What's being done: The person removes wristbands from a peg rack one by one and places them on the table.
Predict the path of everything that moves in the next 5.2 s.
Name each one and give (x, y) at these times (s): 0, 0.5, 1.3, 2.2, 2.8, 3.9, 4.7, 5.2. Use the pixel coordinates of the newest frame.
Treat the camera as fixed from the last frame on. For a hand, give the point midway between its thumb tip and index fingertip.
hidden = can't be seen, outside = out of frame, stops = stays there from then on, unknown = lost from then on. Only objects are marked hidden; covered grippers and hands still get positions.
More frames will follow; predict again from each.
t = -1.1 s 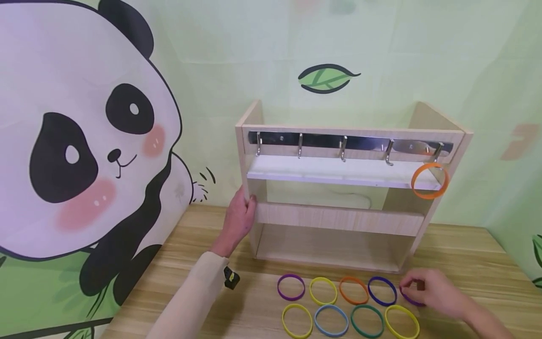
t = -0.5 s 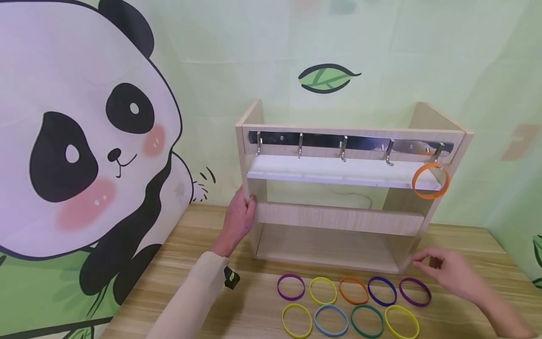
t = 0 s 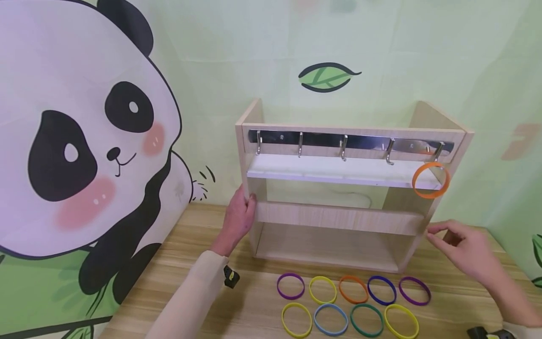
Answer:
orange wristband: (430, 180) (430, 180) (429, 180) (431, 182) (435, 185) (443, 187) (444, 216) (444, 236)
right hand: (413, 229) (428, 200) (431, 173) (424, 168) (428, 171) (437, 174) (432, 195) (430, 217)

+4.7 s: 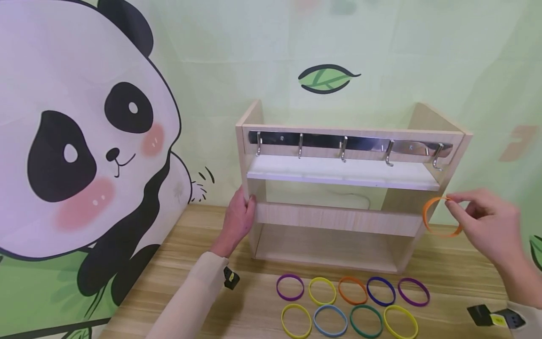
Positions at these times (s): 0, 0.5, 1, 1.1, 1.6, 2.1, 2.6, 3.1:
orange wristband: (443, 217) (443, 237) (445, 251) (444, 253) (445, 271) (445, 302) (447, 322) (446, 322)
right hand: (431, 196) (429, 218) (428, 231) (427, 234) (426, 254) (427, 281) (425, 296) (422, 298)

